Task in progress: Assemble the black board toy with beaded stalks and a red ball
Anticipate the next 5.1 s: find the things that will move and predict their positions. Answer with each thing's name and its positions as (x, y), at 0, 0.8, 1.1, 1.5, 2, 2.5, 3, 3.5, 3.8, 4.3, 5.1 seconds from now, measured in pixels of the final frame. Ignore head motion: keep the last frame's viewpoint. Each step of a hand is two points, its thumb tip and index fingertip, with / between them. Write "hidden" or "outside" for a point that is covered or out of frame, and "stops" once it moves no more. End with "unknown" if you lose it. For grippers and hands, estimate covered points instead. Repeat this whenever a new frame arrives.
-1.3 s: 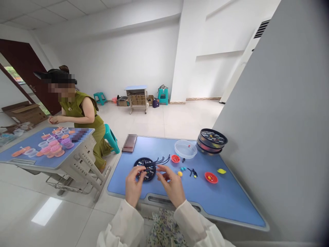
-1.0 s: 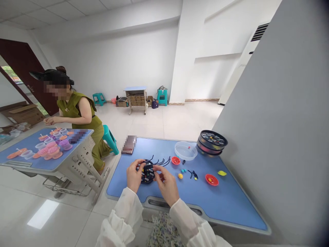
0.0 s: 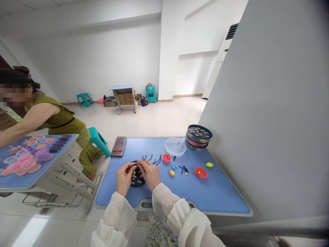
thin curved black stalk: (181, 169) (181, 169) (181, 169) (181, 169) (181, 169) (181, 169) (181, 169) (181, 169) (180, 167) (182, 164) (202, 177)
small dark connector piece: (174, 158) (174, 158) (174, 158) (174, 158) (174, 158) (174, 158) (174, 158) (174, 158) (174, 158) (174, 158) (187, 170)
left hand: (135, 165)/(135, 164) (136, 167)/(135, 165) (137, 167)/(135, 165) (139, 169)/(133, 158) (143, 164)/(140, 155) (143, 164)/(140, 156) (140, 166)/(138, 158) (140, 174)/(138, 172) (169, 173)/(172, 165) (173, 162)/(175, 161) (188, 172)/(188, 164)
right hand: (139, 163)/(135, 162) (138, 165)/(138, 165) (144, 169)/(141, 166) (179, 165)/(174, 163) (157, 163)/(154, 158) (155, 162)/(152, 162) (155, 163)/(152, 164) (186, 167)/(181, 162) (180, 167)/(180, 166) (184, 163)/(182, 163) (210, 180)/(199, 173)

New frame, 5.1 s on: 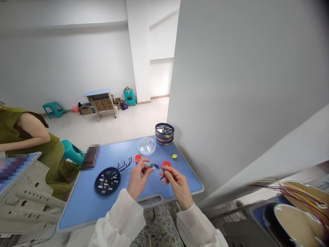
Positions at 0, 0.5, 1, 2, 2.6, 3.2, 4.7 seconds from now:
thin curved black stalk: (161, 169) (149, 187) (139, 198) (137, 207) (131, 198) (122, 193) (112, 168)
small dark connector piece: (152, 165) (133, 195) (134, 200) (133, 208) (127, 203) (119, 196) (108, 171)
left hand: (152, 167)/(152, 160) (132, 193)/(135, 188) (132, 202)/(133, 199) (131, 209)/(132, 206) (127, 205)/(129, 203) (118, 199)/(120, 193) (103, 172)/(107, 170)
right hand: (165, 170)/(160, 166) (151, 184)/(148, 180) (141, 198)/(143, 196) (137, 204)/(140, 207) (130, 196)/(132, 193) (122, 189)/(123, 189) (114, 166)/(111, 166)

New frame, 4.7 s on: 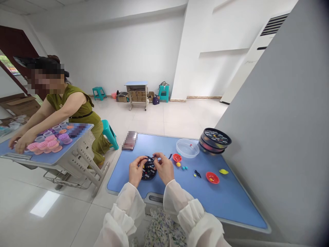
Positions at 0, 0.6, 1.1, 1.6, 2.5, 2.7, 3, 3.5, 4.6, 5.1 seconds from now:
small dark connector piece: (196, 172) (196, 172) (196, 172) (196, 172) (196, 172) (196, 172) (196, 172) (196, 172) (196, 172) (187, 177)
left hand: (145, 158)/(147, 157) (145, 158)/(148, 158) (145, 160)/(147, 158) (145, 160)/(147, 158) (147, 160)/(147, 156) (147, 161)/(147, 156) (147, 162)/(147, 156) (151, 158)/(151, 157) (152, 160)/(152, 159) (148, 161)/(145, 153)
right hand: (156, 157)/(152, 155) (155, 156)/(153, 155) (156, 159)/(155, 153) (153, 158)/(153, 159) (159, 159)/(158, 158) (158, 159)/(155, 155) (157, 160)/(153, 156) (161, 163)/(159, 163) (158, 158)/(155, 157) (185, 165)/(181, 164)

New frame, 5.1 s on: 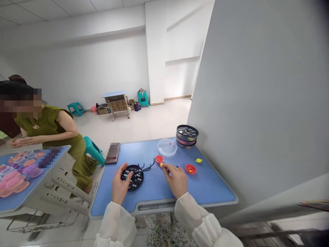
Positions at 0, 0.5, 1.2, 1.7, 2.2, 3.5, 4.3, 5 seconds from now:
thin curved black stalk: hidden hidden (179, 168) (176, 168) (172, 191) (170, 209) (170, 213) (172, 219)
small dark connector piece: (171, 176) (163, 183) (168, 181) (162, 189) (159, 197) (160, 209) (162, 211) (165, 222)
left hand: (130, 171)/(127, 164) (166, 180)/(170, 180) (172, 178)/(172, 179) (163, 190)/(165, 188) (161, 199)/(160, 195) (161, 210)/(162, 206) (162, 213)/(163, 200) (168, 223)/(171, 223)
right hand: (164, 165)/(161, 165) (181, 166)/(178, 167) (180, 165)/(179, 169) (177, 166)/(175, 169) (174, 189)/(171, 190) (173, 207)/(172, 204) (172, 210)/(171, 210) (174, 215)/(179, 226)

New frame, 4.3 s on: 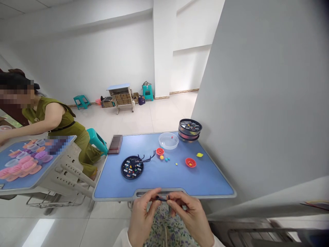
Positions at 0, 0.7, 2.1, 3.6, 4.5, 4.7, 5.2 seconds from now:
thin curved black stalk: (166, 200) (167, 205) (159, 192) (135, 154) (137, 156) (138, 154) (157, 150)
small dark connector piece: (159, 198) (161, 207) (154, 193) (131, 159) (131, 158) (132, 157) (149, 149)
left hand: (159, 199)/(160, 188) (163, 208)/(167, 209) (155, 194)/(158, 191) (130, 160)/(132, 157) (126, 159)/(127, 157) (126, 160)/(127, 158) (130, 160)/(132, 158)
right hand: (167, 197)/(167, 197) (170, 201)/(174, 212) (159, 188)/(158, 188) (129, 160)/(131, 159) (133, 155)/(134, 156) (134, 154)/(134, 156) (153, 148)/(152, 149)

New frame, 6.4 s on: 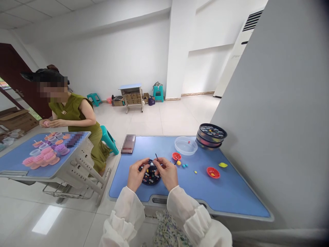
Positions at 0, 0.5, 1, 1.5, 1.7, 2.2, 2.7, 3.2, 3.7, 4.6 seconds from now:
curved black stalk with connector: (171, 182) (171, 182) (171, 182) (171, 182) (171, 182) (171, 182) (171, 182) (171, 182) (179, 186) (162, 175)
left hand: (148, 164)/(149, 158) (150, 163)/(152, 163) (150, 163)/(151, 163) (150, 163)/(151, 163) (150, 165)/(151, 165) (150, 166)/(152, 165) (152, 167)/(152, 161) (153, 166)/(153, 163) (154, 166)/(155, 165) (153, 165)/(153, 161)
right hand: (153, 159)/(153, 161) (166, 160)/(162, 155) (157, 164)/(155, 157) (157, 160)/(153, 162) (157, 163)/(155, 162) (160, 165)/(157, 155) (175, 164)/(170, 154) (186, 172)/(180, 168) (171, 183)/(170, 180) (158, 177)/(154, 171)

